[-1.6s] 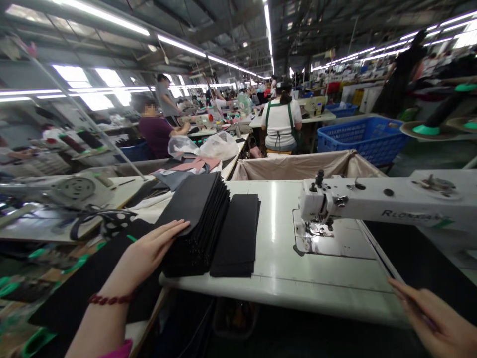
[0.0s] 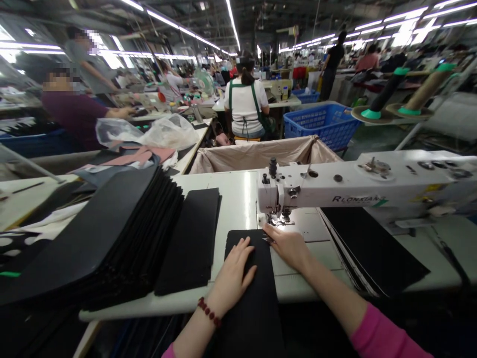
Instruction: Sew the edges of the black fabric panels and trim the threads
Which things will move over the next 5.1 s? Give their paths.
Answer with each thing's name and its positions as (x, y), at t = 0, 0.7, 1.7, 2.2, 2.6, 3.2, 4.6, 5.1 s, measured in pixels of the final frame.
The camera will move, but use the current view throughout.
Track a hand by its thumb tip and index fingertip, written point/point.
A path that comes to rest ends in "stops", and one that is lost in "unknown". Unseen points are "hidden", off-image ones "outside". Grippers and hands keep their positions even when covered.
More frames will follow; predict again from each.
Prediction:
black fabric panel: (251, 296) (251, 275) (254, 260) (253, 261) (252, 260) (250, 252) (247, 209) (245, 200)
left hand: (249, 265)/(255, 250) (268, 253)/(270, 232) (270, 251)/(271, 228) (270, 251)/(271, 228) (270, 249)/(271, 229) (267, 247)/(270, 232) (261, 242)/(269, 232) (260, 241)/(267, 231)
right hand: (272, 242)/(263, 227) (282, 242)/(274, 229) stops

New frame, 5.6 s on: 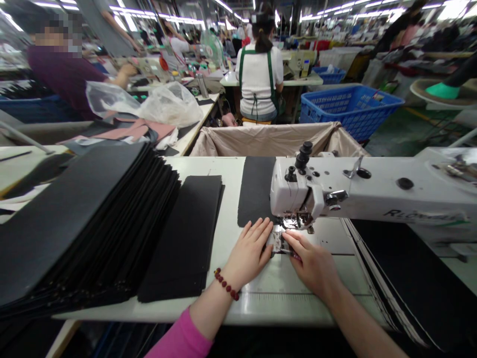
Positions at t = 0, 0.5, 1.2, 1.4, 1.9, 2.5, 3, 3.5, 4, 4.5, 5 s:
black fabric panel: (256, 189) (256, 189) (256, 188) (255, 196) (251, 224) (217, 323) (257, 270) (257, 270) (256, 271) (258, 268) (280, 311)
metal thread snips: (289, 253) (290, 253) (290, 252) (290, 252) (294, 254) (303, 300) (400, 357) (343, 345) (335, 332) (338, 328) (461, 339)
right hand: (295, 253)/(283, 234) (296, 253)/(283, 234) (297, 253)/(283, 234) (297, 252)/(284, 234) (298, 254)/(287, 238) (313, 302)/(292, 279) (386, 345)/(368, 322) (348, 354)/(348, 356) (340, 341)/(339, 346) (333, 333)/(327, 303) (423, 328)/(411, 336)

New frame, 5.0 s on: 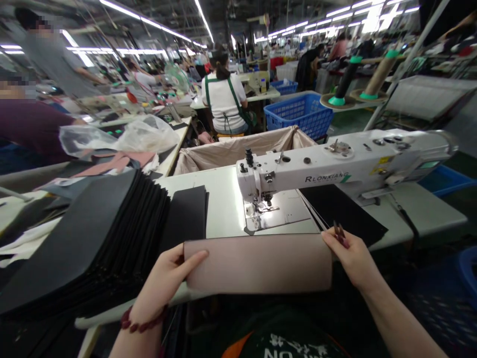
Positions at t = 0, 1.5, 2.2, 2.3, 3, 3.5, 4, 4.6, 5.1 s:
black fabric panel: (258, 264) (81, 228) stops
black fabric panel: (347, 212) (344, 219) (268, 288) (248, 288) (244, 263) (248, 260) (247, 259) (247, 258) (246, 255)
metal thread snips: (341, 235) (356, 256) (284, 266) (271, 240) (262, 228) stops
left hand: (203, 253)/(206, 248) (120, 263)/(122, 237) (276, 271)/(281, 248) (258, 264)/(261, 242) (253, 232)/(252, 217) unknown
right hand: (324, 235)/(325, 245) (355, 260)/(347, 245) (273, 269)/(265, 269) (270, 242)/(262, 235) (268, 228)/(256, 215) stops

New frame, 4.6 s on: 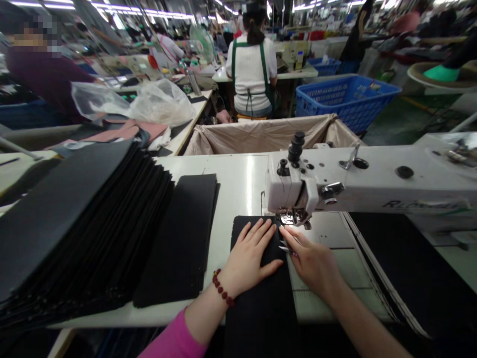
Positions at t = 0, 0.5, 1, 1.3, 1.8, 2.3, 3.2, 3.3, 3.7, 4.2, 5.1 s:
black fabric panel: (261, 288) (260, 284) (259, 265) (258, 250) (258, 228) (255, 210) (253, 188) (252, 187) (252, 187) (251, 188) (242, 223)
metal thread snips: (286, 248) (287, 249) (287, 248) (288, 248) (287, 247) (287, 247) (294, 252) stops

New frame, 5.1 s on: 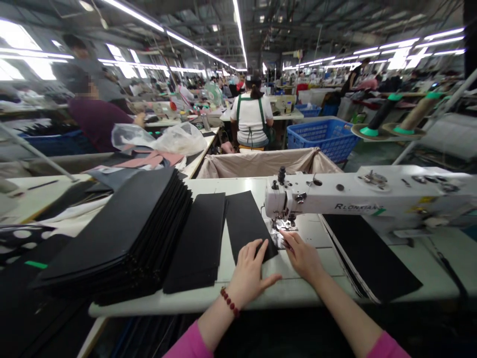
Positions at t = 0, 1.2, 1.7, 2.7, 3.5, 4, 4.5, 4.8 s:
black fabric panel: (248, 225) (243, 270) (243, 271) (278, 286) (251, 305) (110, 168) (115, 215) (115, 215)
black fabric panel: (371, 254) (371, 254) (371, 254) (371, 254) (371, 254) (371, 254) (331, 282) (299, 305)
metal thread snips: (287, 245) (351, 311) (312, 297) (359, 279) (364, 278) (337, 308) (305, 345) outside
left hand: (278, 275)/(268, 241) (304, 298)/(309, 285) (301, 288)/(303, 291) (220, 284)/(220, 277) (212, 276)/(211, 280) (117, 235)/(124, 220) (168, 243)/(167, 224) (304, 285)/(314, 267)
right hand: (289, 247)/(281, 231) (342, 305)/(341, 312) (312, 301)/(317, 306) (343, 276)/(337, 272) (354, 279)/(344, 271) unknown

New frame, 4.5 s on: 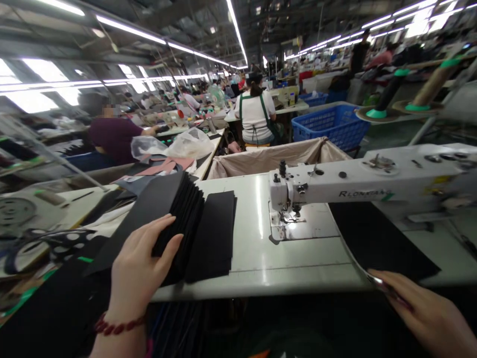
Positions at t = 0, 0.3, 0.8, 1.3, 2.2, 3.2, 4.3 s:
black fabric panel: (335, 268) (305, 287) (269, 293) (273, 277) (273, 271) (271, 251) (265, 214)
metal thread snips: (311, 321) (291, 341) (288, 240) stops
left hand: (183, 234)/(181, 218) (310, 269)/(320, 253) (277, 272)/(283, 251) (282, 250)/(285, 230) (283, 249)/(285, 229) (277, 243)/(283, 228) (275, 240)/(281, 228)

